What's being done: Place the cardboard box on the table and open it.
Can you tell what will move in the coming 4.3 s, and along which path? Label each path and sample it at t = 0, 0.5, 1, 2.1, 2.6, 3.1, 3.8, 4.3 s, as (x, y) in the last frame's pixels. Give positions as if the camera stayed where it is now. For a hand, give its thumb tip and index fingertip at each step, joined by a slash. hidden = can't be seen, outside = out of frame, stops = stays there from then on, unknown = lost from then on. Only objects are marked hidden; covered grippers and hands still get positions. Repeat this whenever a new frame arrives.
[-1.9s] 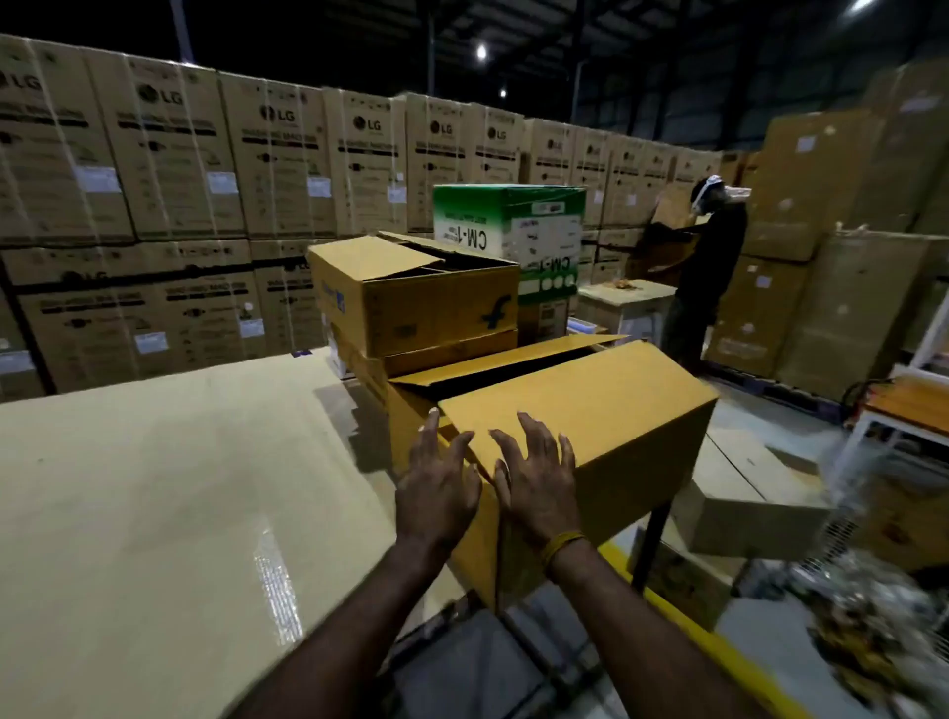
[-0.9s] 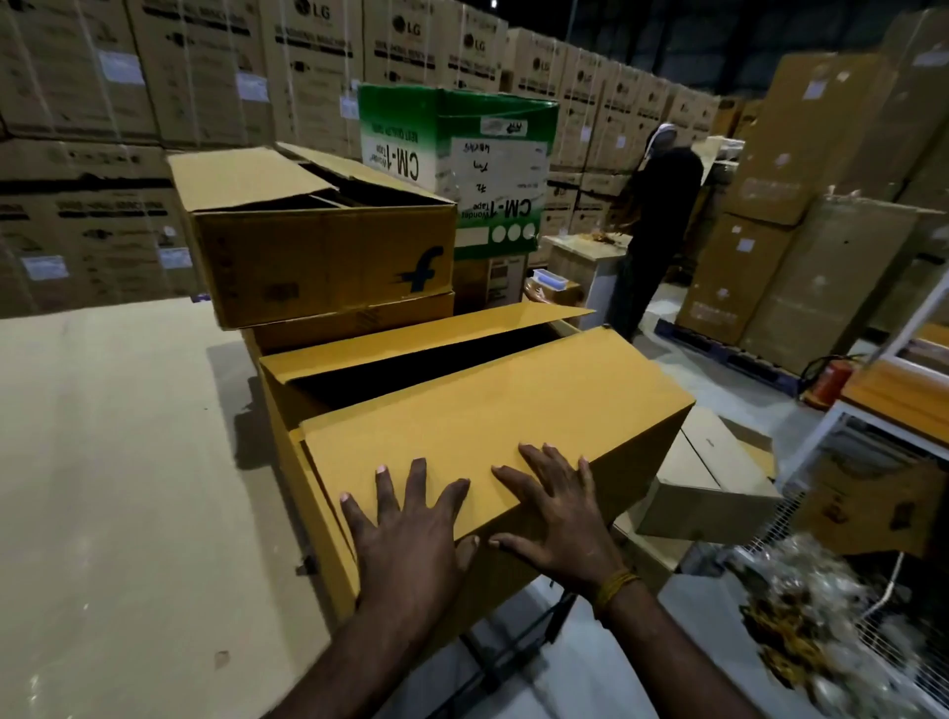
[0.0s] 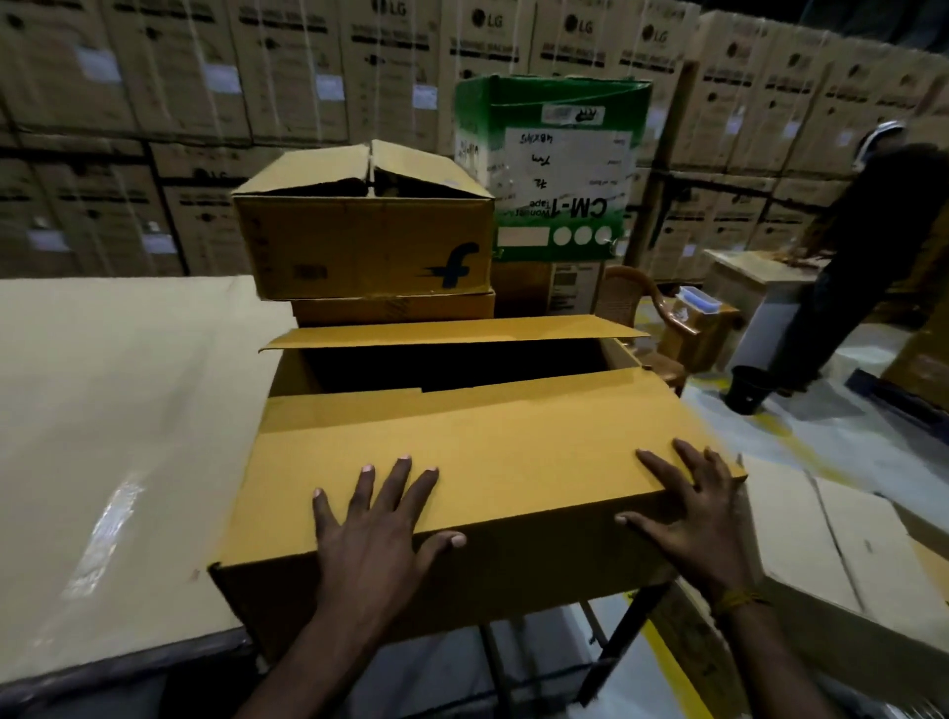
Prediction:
large yellow cardboard box: (467, 467) (355, 494) (94, 535) outside outside outside outside outside
left hand: (462, 533)/(425, 505) (315, 596)/(287, 495) (19, 617)/(2, 540) outside outside outside outside outside
right hand: (623, 513)/(644, 452) (511, 549)/(536, 482) (254, 591)/(305, 510) outside/(11, 489) outside outside outside outside/(12, 292)

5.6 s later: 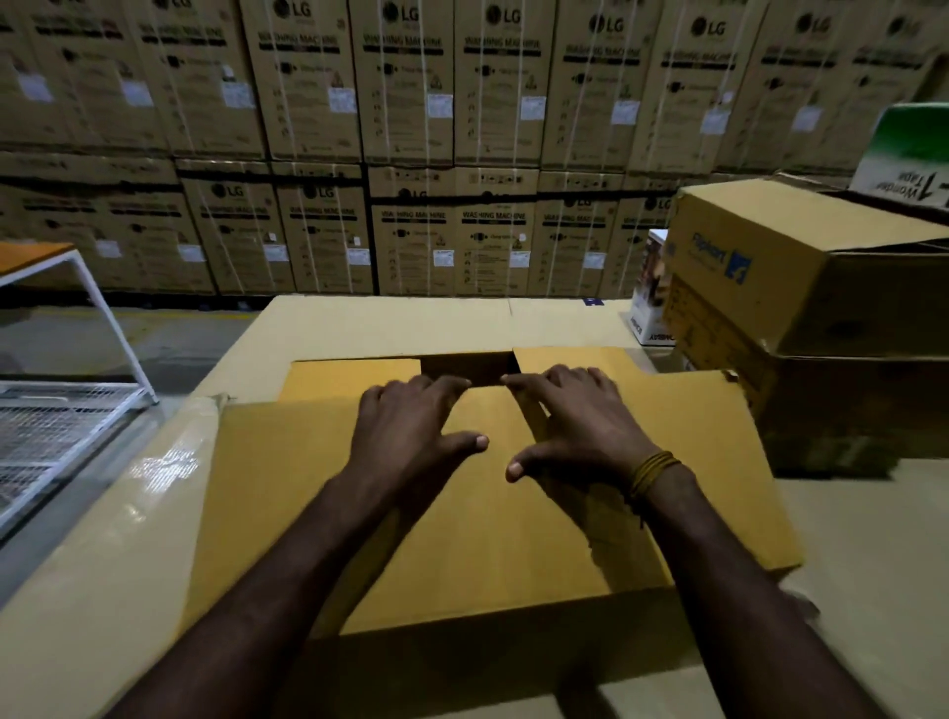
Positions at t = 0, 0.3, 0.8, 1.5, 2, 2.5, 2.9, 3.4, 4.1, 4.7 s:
large yellow cardboard box: (482, 519) (528, 592) outside (578, 688) (542, 642) (522, 616) (436, 601) (452, 594) (457, 585) (536, 571)
left hand: (491, 430)/(466, 370) (520, 425)/(482, 366) outside outside/(537, 689) outside/(505, 612) (401, 681)/(326, 557) (296, 689)/(236, 564) (304, 677)/(265, 589) (593, 637)/(561, 530) (618, 630)/(551, 561)
right hand: (505, 468)/(509, 367) (555, 459)/(576, 367) outside outside outside/(558, 649) (400, 685)/(375, 587) (330, 673)/(270, 598) (349, 656)/(363, 578) (643, 630)/(683, 510) (703, 627)/(750, 505)

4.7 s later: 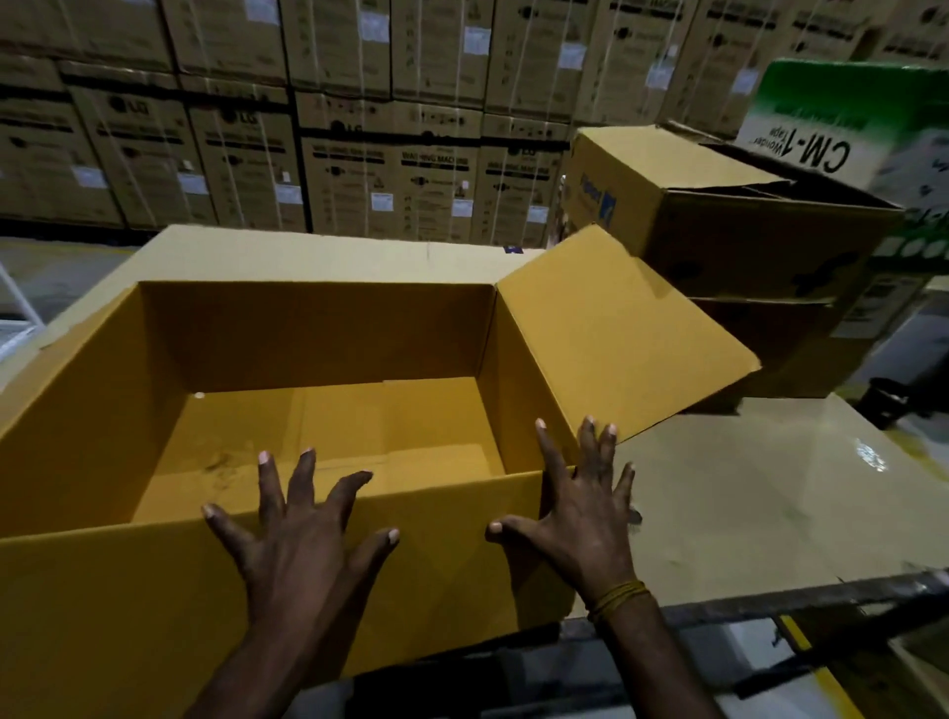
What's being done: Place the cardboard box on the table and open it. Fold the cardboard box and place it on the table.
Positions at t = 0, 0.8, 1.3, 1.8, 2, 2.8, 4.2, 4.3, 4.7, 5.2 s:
large yellow cardboard box: (311, 467) (106, 493) outside outside outside (338, 542) stops
brown Flipkart cardboard box: (719, 215) (719, 215) (719, 215) (719, 215) (719, 215) (719, 215) (758, 215) (763, 220) (772, 241) (766, 347)
left hand: (404, 522)/(364, 468) (187, 536)/(173, 522) outside (90, 547)/(136, 482) (278, 529)/(264, 457) (656, 464)/(652, 373) (711, 224)/(686, 175) (710, 225)/(690, 179) (731, 237)/(707, 198) (702, 387)/(644, 341)
right hand: (489, 519)/(550, 416) (324, 554)/(401, 452) (128, 562)/(223, 488) (168, 558)/(252, 466) (296, 550)/(339, 467) (677, 490)/(718, 428) (825, 241)/(883, 192) (824, 242)/(874, 200) (833, 260)/(888, 220) (855, 391)/(942, 328)

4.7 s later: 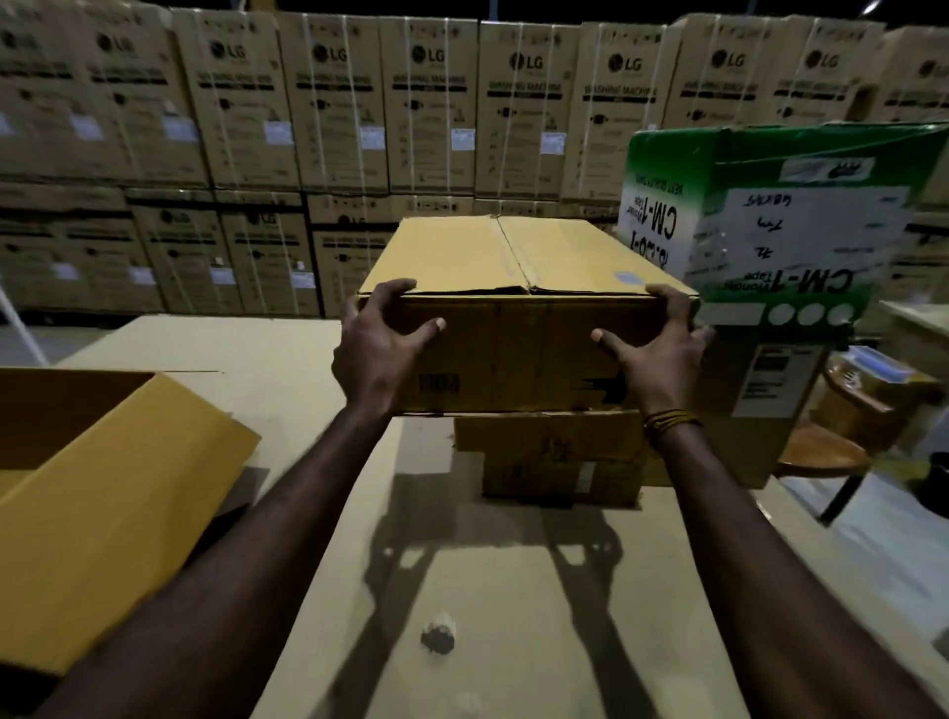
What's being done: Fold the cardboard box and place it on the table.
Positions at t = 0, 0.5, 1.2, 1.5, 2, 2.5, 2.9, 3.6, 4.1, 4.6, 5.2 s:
brown Flipkart cardboard box: (522, 319) (385, 406) (345, 653) (407, 670) (419, 679) (430, 664) (434, 659) (452, 631) (440, 643) (413, 683) (415, 712)
left hand: (437, 319)/(405, 281) (95, 518)/(39, 462) outside outside outside outside outside outside/(399, 610) (345, 675)/(373, 537) outside outside
right hand: (596, 336)/(650, 290) (425, 512)/(504, 434) outside outside outside outside outside outside/(497, 603) (472, 673)/(499, 547) outside outside

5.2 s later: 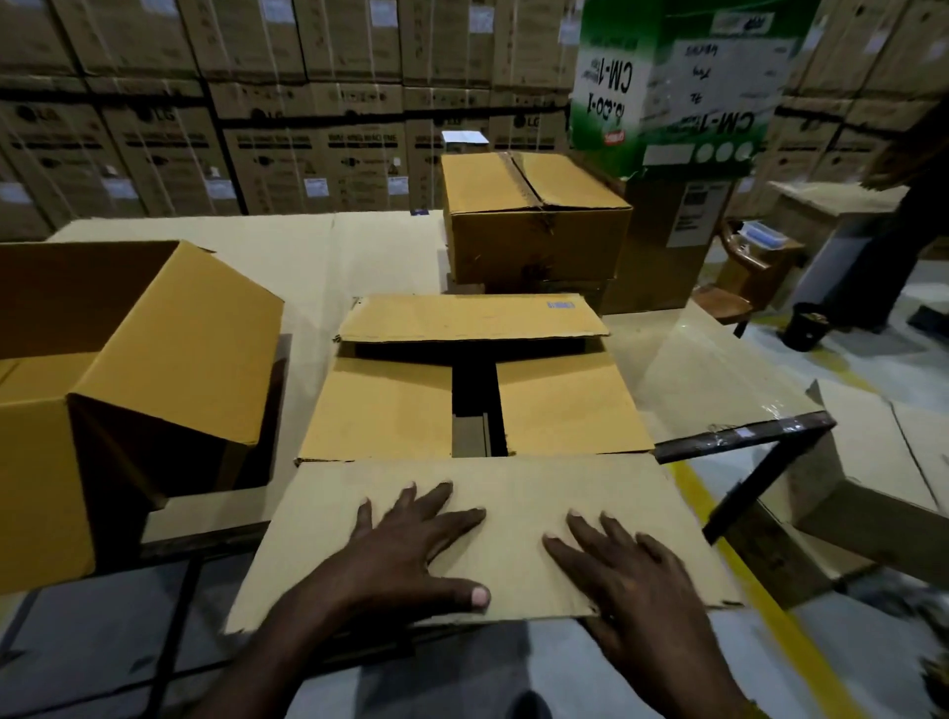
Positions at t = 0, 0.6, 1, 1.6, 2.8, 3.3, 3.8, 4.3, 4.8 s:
brown Flipkart cardboard box: (477, 437) (476, 429) (481, 412) (477, 397) (457, 384) (447, 400) (455, 410) (447, 402) (466, 407)
left hand: (479, 590)/(474, 494) (450, 522)/(445, 465) (462, 481)/(452, 464) (469, 357)/(446, 299) (453, 341)/(423, 293) (441, 372)/(413, 327) (477, 367)/(454, 351) (541, 350)/(533, 293) (566, 388)/(611, 343)
right hand: (562, 633)/(541, 531) (543, 525)/(527, 456) (536, 467)/(525, 454) (532, 357)/(545, 300) (506, 331)/(510, 285) (472, 373)/(491, 328) (490, 411)/(481, 358) (583, 379)/(575, 315) (610, 429)/(669, 378)

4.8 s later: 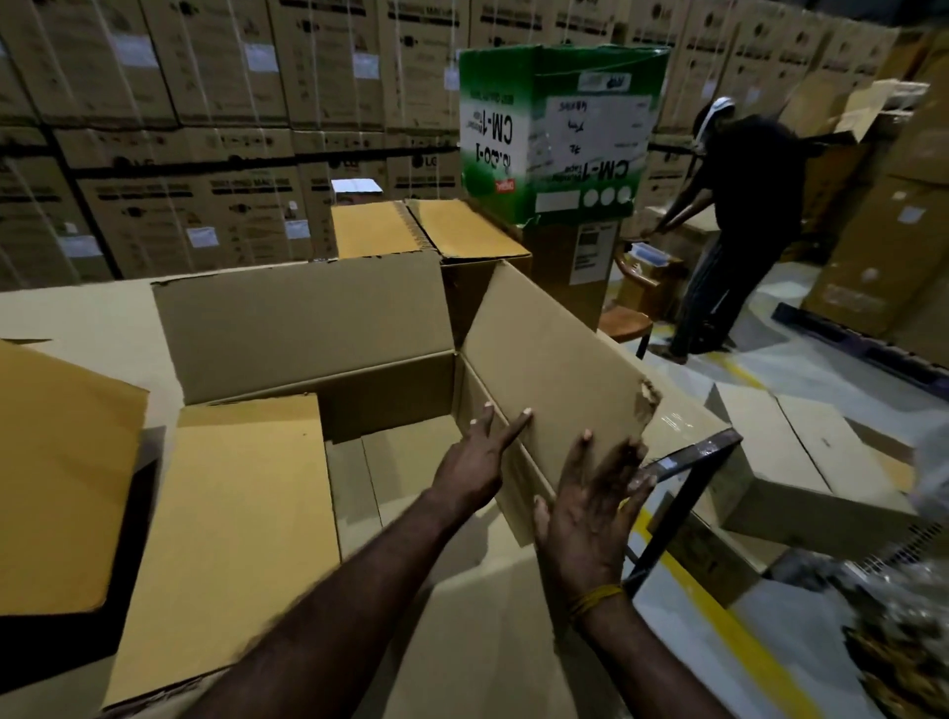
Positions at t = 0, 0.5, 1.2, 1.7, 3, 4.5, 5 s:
brown Flipkart cardboard box: (378, 504) (373, 502) (364, 495) (397, 484) (343, 494) (336, 530) (350, 526)
left hand: (489, 459)/(528, 406) (489, 469)/(526, 437) (355, 542)/(310, 489) (334, 577)/(259, 530) (3, 626)/outside (238, 714)/(210, 675) outside/(196, 713)
right hand: (540, 502)/(591, 440) (545, 498)/(557, 469) (353, 522)/(344, 466) (297, 493)/(315, 436) (114, 626)/(72, 529) (493, 603)/(515, 528) (519, 595)/(542, 548)

